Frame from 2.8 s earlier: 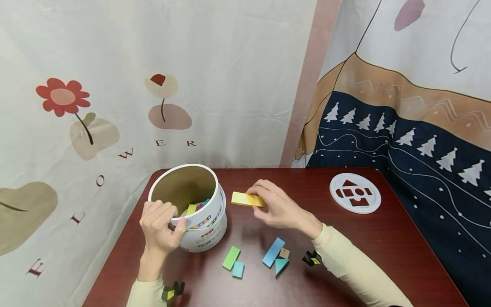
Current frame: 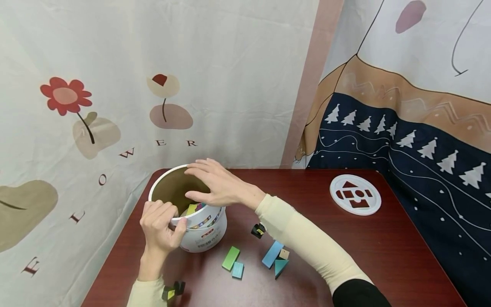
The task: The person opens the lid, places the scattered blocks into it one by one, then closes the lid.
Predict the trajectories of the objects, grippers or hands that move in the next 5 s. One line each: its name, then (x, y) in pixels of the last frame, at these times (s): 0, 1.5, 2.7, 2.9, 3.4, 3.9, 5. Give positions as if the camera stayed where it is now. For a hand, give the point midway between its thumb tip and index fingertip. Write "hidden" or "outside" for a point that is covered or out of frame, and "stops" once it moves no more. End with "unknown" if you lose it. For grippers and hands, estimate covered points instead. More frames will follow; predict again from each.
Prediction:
small teal square block: (238, 270) (238, 270) (238, 270) (238, 270) (237, 271) (237, 271) (235, 242)
right hand: (179, 184) (223, 203) (224, 267) (224, 270) (227, 276) (229, 274) (226, 244)

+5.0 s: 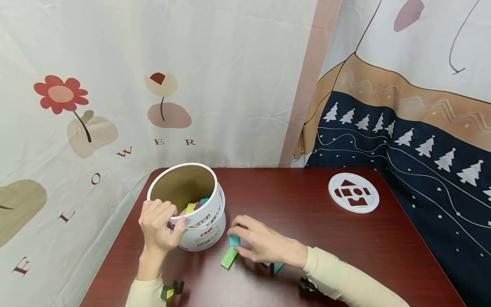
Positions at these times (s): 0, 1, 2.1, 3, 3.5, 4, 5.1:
small teal square block: (235, 240) (222, 190) (195, 181) hidden hidden hidden hidden
right hand: (225, 244) (212, 194) (185, 184) (178, 187) (181, 187) (193, 191) (223, 244)

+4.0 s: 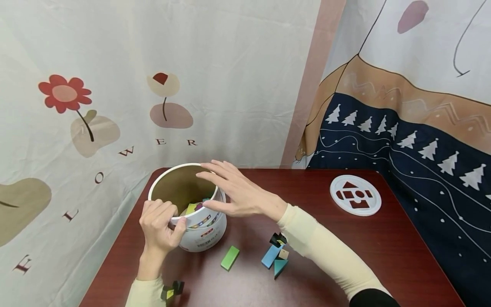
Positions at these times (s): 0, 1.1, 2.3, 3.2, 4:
green rectangular block: (230, 258) (230, 258) (230, 258) (232, 263) (233, 248)
right hand: (195, 191) (224, 245) (223, 264) (229, 263) (226, 251)

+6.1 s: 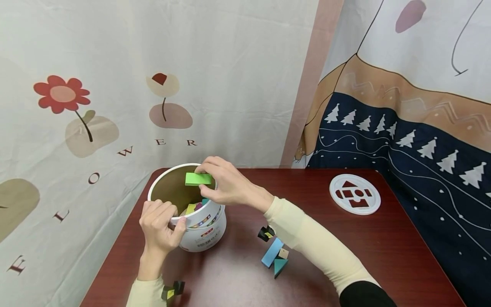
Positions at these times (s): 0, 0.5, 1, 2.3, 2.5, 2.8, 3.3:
green rectangular block: (199, 179) (196, 206) hidden hidden hidden hidden hidden
right hand: (192, 181) (182, 182) (178, 187) (191, 188) (203, 191) (219, 198) (242, 223)

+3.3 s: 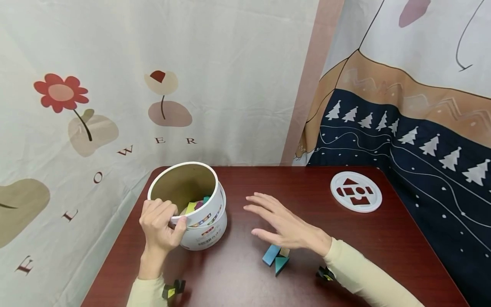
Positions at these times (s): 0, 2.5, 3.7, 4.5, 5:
teal triangular block: (280, 264) (275, 256) (240, 202) (205, 184) (194, 183)
right hand: (242, 222) (264, 260) (231, 205) (194, 185) (182, 186)

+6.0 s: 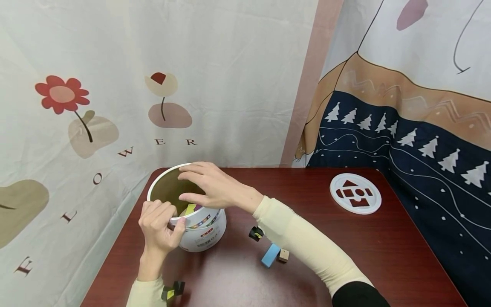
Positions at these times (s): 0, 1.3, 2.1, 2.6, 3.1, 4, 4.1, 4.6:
right hand: (173, 189) (195, 189) (243, 211) (259, 238) (269, 254) (275, 261) (275, 261) (275, 253)

